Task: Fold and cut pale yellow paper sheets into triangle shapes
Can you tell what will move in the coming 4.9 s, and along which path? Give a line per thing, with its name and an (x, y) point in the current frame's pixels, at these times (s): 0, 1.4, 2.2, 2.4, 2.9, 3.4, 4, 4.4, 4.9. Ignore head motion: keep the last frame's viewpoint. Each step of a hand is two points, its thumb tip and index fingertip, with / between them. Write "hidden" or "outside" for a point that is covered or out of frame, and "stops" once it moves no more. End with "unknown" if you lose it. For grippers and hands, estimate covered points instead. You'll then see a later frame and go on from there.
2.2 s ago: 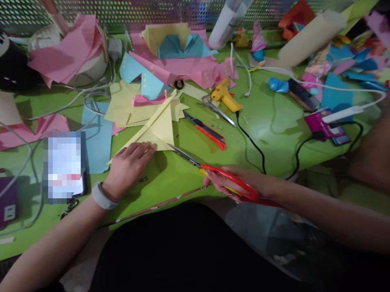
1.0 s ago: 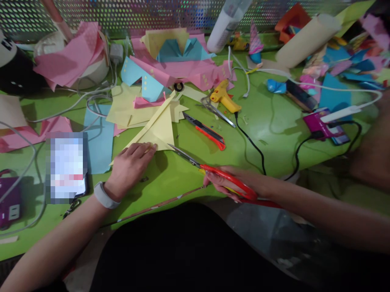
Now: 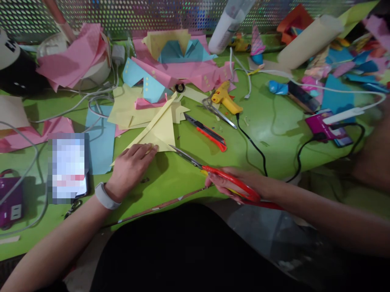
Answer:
red and yellow scissors: (213, 172) (213, 172) (203, 162) (201, 162) (201, 160) (202, 157) (206, 157) (205, 157) (209, 158)
folded pale yellow paper triangle: (158, 131) (158, 132) (150, 128) (149, 126) (149, 123) stops
left hand: (147, 156)/(157, 149) (148, 156)/(157, 149) (147, 163)/(150, 152) (148, 150)/(150, 141) (149, 145)/(152, 138) (150, 151)/(159, 145) (152, 148)/(161, 142) (151, 147)/(160, 141) (152, 144)/(158, 139)
right hand: (202, 175)/(208, 188) (202, 178)/(212, 189) (194, 162)/(200, 179) (193, 163)/(199, 178) (193, 160)/(199, 178) (193, 157)/(199, 174) (197, 159)/(202, 175) (196, 162)/(202, 175) (201, 160)/(206, 176)

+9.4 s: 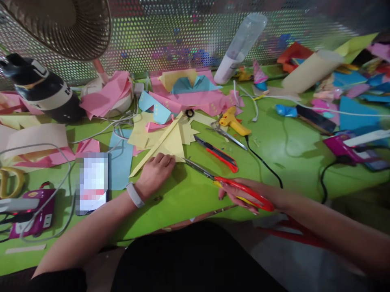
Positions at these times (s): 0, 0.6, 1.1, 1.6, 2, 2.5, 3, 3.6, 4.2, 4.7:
red and yellow scissors: (225, 182) (224, 183) (223, 182) (222, 182) (222, 181) (221, 180) (219, 178) (219, 176) stops
right hand: (216, 186)/(221, 199) (214, 184)/(219, 198) (213, 182)/(220, 199) (214, 184)/(221, 198) (214, 184)/(222, 198) (213, 181)/(220, 196) (211, 179)/(219, 194) (209, 178)/(219, 192) (210, 174)/(219, 192) (206, 176)/(219, 191)

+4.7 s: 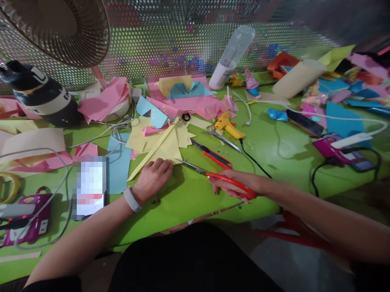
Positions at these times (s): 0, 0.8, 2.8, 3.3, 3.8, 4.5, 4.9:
red and yellow scissors: (214, 177) (216, 175) hidden (227, 181) (224, 183) (221, 188) (225, 187)
folded pale yellow paper triangle: (166, 148) (166, 151) (173, 155) (167, 148) (168, 154) (165, 170) (165, 170)
left hand: (165, 170)/(171, 166) (151, 159)/(150, 151) (155, 144)/(155, 155) (162, 156)/(160, 154) (163, 155)/(158, 161) (130, 220)/(117, 195) (118, 238)/(93, 221)

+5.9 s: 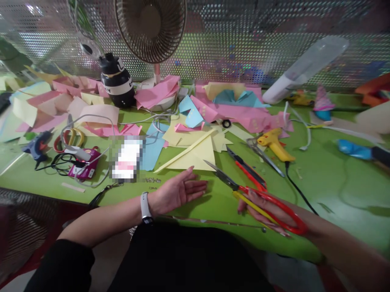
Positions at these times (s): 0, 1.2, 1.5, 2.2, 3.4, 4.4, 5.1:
red and yellow scissors: hidden (242, 190) (239, 191) (236, 190) (229, 187) (223, 183) (222, 181)
folded pale yellow paper triangle: (196, 155) (197, 146) (195, 146) (193, 146) (196, 149) stops
left hand: (192, 169)/(202, 178) (188, 153)/(192, 150) (187, 153)/(190, 149) (185, 153)/(188, 150) (188, 157)/(189, 153) (186, 158)/(190, 154) (186, 159)/(190, 156)

